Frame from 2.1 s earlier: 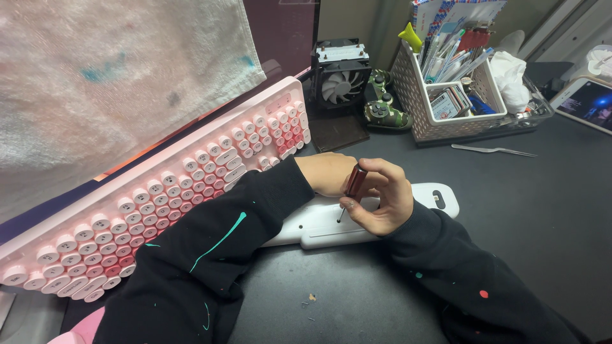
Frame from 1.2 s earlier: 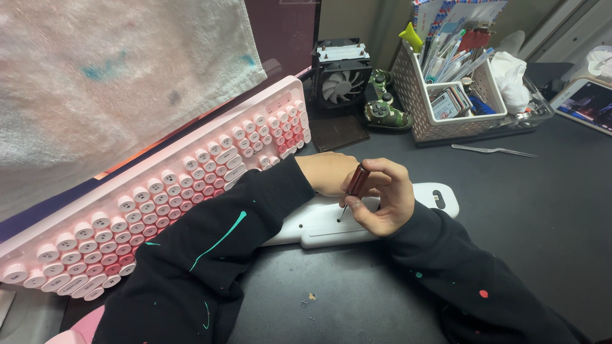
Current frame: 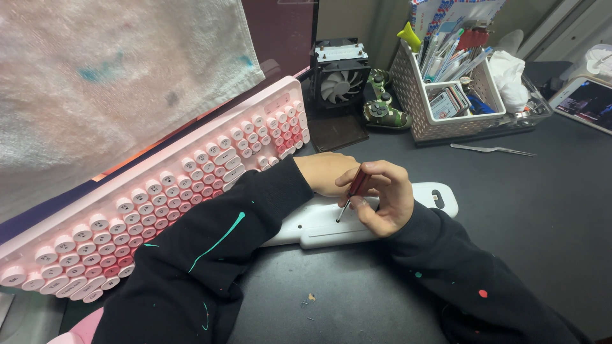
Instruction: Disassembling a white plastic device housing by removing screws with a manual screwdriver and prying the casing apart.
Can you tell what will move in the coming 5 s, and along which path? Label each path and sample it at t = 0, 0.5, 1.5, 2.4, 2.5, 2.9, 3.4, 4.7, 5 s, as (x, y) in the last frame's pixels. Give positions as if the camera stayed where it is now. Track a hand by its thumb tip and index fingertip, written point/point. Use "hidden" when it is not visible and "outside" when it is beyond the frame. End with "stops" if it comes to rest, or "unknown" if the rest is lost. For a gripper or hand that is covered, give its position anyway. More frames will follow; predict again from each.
right hand: (353, 199)/(367, 166) (345, 198)/(362, 159) (349, 197)/(359, 158) (340, 200)/(359, 164) (341, 201)/(359, 165) stops

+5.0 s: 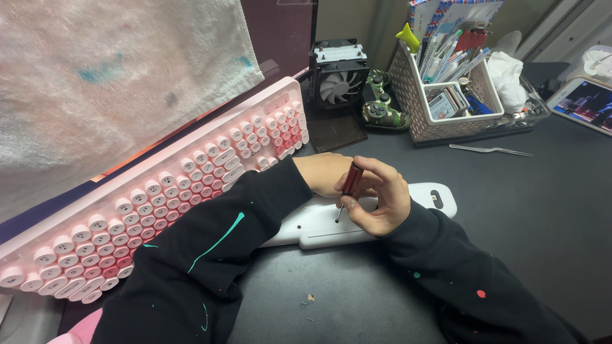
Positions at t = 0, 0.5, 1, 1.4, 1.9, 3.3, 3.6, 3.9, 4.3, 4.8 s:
red-handled screwdriver: (350, 185) (352, 188) (345, 187) (338, 193) (338, 198) (333, 199) (332, 197) (333, 195) (339, 189) (342, 186)
left hand: (364, 191)/(350, 199) (364, 193)/(348, 201) (362, 195)/(345, 202) (363, 197)/(345, 204) (360, 200)/(341, 204) (358, 203)/(350, 204) (356, 198)/(345, 204) (356, 197)/(339, 200) (351, 192)/(340, 192) (352, 188)/(345, 189)
right hand: (345, 198)/(357, 158) (341, 199)/(359, 167) (342, 196)/(345, 162) (338, 201)/(327, 179) (334, 204)/(331, 184) (330, 201)/(326, 183) (330, 200)/(325, 181) (331, 199)/(326, 181) (337, 194)/(335, 173) (342, 194)/(342, 172)

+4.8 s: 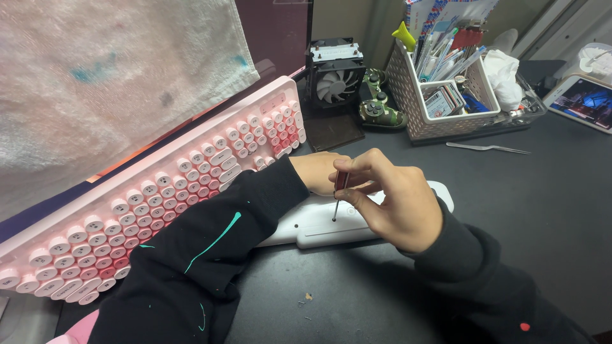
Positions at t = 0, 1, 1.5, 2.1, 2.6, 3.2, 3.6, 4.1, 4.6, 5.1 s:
red-handled screwdriver: (340, 184) (355, 89) (325, 132) (324, 135) (321, 137) (327, 128) (369, 138) (382, 184) (387, 198) (377, 202)
left hand: (351, 187)/(344, 188) (374, 191)/(354, 194) (365, 191)/(346, 196) (365, 189)/(344, 197) (365, 190)/(346, 197) (366, 188)/(348, 194) (371, 188)/(352, 194) (371, 185)/(351, 197) (371, 187)/(354, 193) (363, 191)/(345, 198)
right hand: (341, 192)/(341, 170) (354, 98)/(338, 86) (316, 144)/(315, 135) (318, 144)/(322, 141) (315, 147)/(315, 143) (322, 136)/(320, 131) (351, 135)/(353, 132) (358, 191)/(360, 192) (377, 213)/(371, 212) (368, 216)/(366, 212)

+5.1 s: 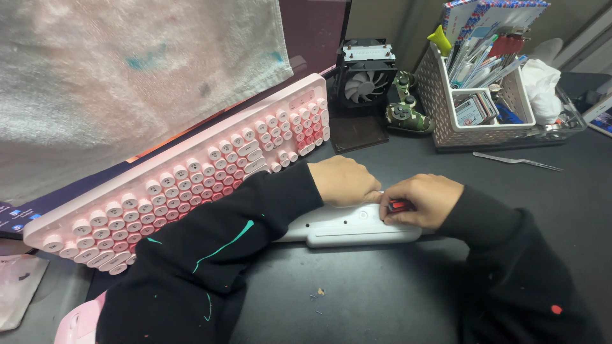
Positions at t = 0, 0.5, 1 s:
red-handled screwdriver: (399, 205) (380, 213) (387, 232)
long white plastic device: (361, 221) (344, 220) (350, 229)
left hand: (385, 193)/(365, 199) (387, 170)/(378, 174) (439, 196)/(438, 196)
right hand: (388, 219)/(386, 215) (372, 223)/(374, 218) (375, 237)/(364, 225)

